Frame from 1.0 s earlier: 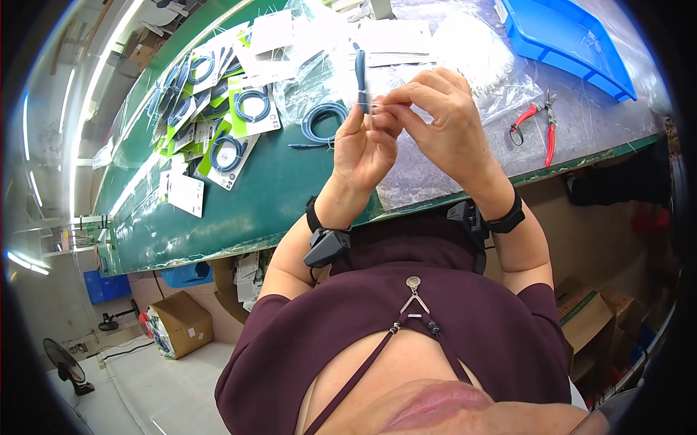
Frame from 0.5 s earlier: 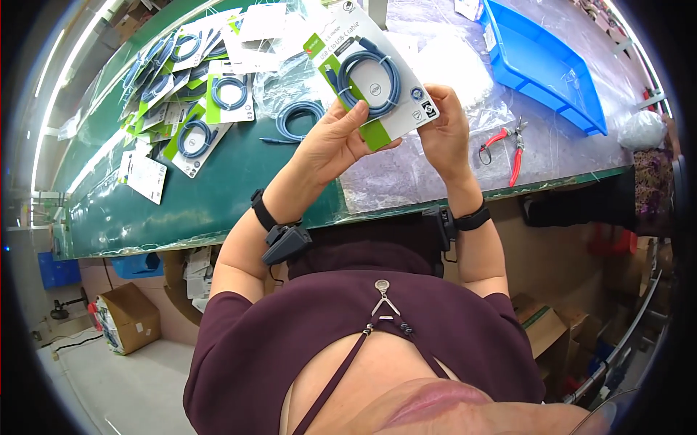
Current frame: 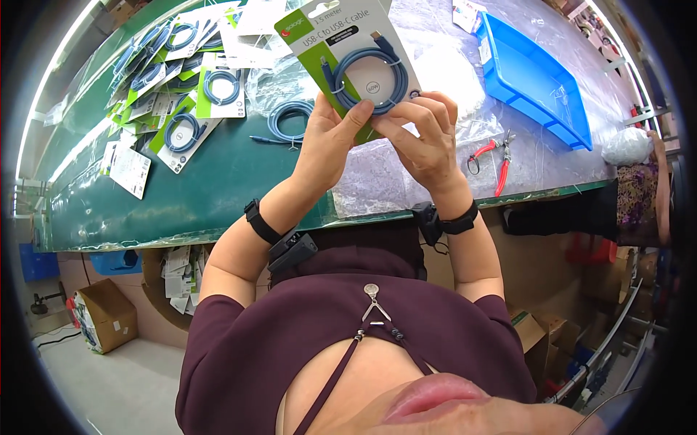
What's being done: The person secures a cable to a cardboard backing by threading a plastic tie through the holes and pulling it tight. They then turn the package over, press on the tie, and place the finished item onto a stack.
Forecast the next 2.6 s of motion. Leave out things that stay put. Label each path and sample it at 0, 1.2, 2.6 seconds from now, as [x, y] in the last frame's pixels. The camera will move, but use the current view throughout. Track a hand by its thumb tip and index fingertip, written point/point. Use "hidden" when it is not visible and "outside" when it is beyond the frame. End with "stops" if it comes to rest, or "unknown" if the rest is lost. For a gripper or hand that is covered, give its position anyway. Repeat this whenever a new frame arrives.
cardboard backing card with coiled blue cable tied on: [354, 63] [429, 149] [426, 192]
left hand: [366, 102]/[354, 81] [387, 124]/[403, 105] [387, 151]/[410, 143]
right hand: [393, 127]/[386, 121] [419, 140]/[396, 123] [421, 200]/[419, 180]

